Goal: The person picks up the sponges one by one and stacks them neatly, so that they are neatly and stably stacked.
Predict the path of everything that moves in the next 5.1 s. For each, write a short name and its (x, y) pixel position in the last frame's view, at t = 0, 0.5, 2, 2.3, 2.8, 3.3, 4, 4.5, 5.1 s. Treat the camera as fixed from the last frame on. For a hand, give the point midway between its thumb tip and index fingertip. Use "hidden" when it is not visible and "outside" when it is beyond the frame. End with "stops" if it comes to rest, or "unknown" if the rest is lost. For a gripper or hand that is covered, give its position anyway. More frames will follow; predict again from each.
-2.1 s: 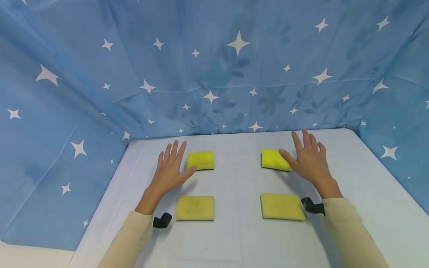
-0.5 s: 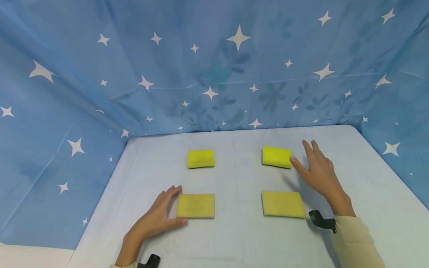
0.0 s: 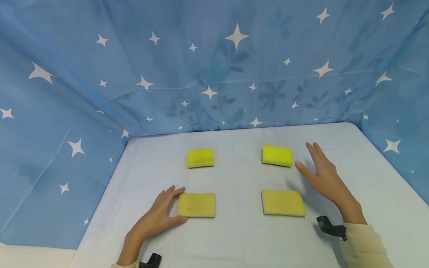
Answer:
pale yellow sponge: (283, 203) (283, 203) (283, 202) (282, 201) (275, 195) (264, 191) (236, 184) (219, 185) (206, 190)
right hand: (306, 153) (306, 160) (294, 203) (292, 203) (285, 197) (275, 192) (246, 187) (230, 188) (216, 192)

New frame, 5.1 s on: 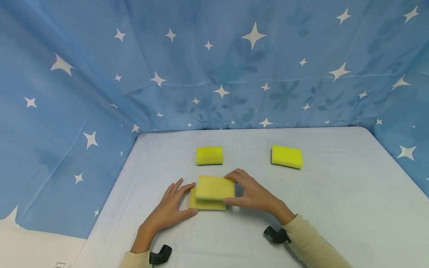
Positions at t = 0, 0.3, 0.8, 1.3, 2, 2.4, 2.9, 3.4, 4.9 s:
pale yellow sponge: (215, 188) (209, 193) stops
right hand: (226, 191) (221, 195) (219, 197) (219, 197) (222, 189) (231, 180) (245, 168) (267, 157) (298, 152)

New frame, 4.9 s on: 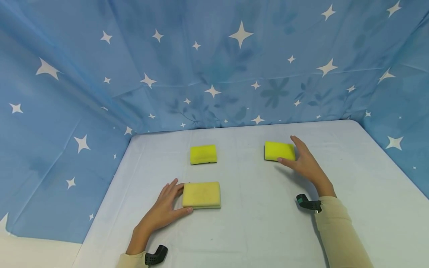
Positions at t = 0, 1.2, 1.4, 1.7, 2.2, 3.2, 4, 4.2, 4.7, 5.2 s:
bright yellow sponge: (280, 152) (278, 152) (278, 151) (276, 150) (271, 150) (262, 150) (256, 150) (254, 150) (248, 153) (242, 154)
right hand: (289, 148) (288, 154) (288, 154) (286, 153) (281, 152) (274, 152) (266, 153) (265, 153) (258, 155) (253, 158)

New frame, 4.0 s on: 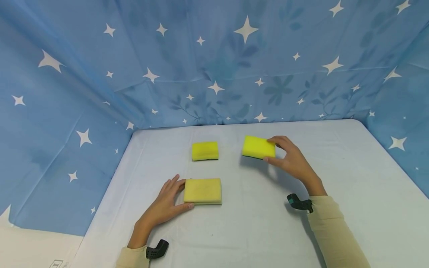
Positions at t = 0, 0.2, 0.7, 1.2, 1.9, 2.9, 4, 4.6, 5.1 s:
bright yellow sponge: (259, 148) (257, 148) (251, 151) (245, 152) (239, 154) (227, 162) (216, 172) (209, 179) (204, 185)
right hand: (269, 151) (267, 151) (261, 153) (255, 155) (249, 158) (238, 165) (226, 176) (219, 182) (214, 187)

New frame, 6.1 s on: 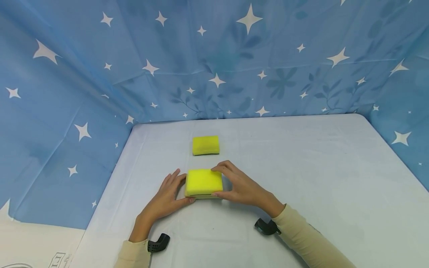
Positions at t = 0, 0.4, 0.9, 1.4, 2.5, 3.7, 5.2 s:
right hand: (215, 184) (214, 185) (214, 185) (215, 179) (226, 148) (223, 141) (219, 143)

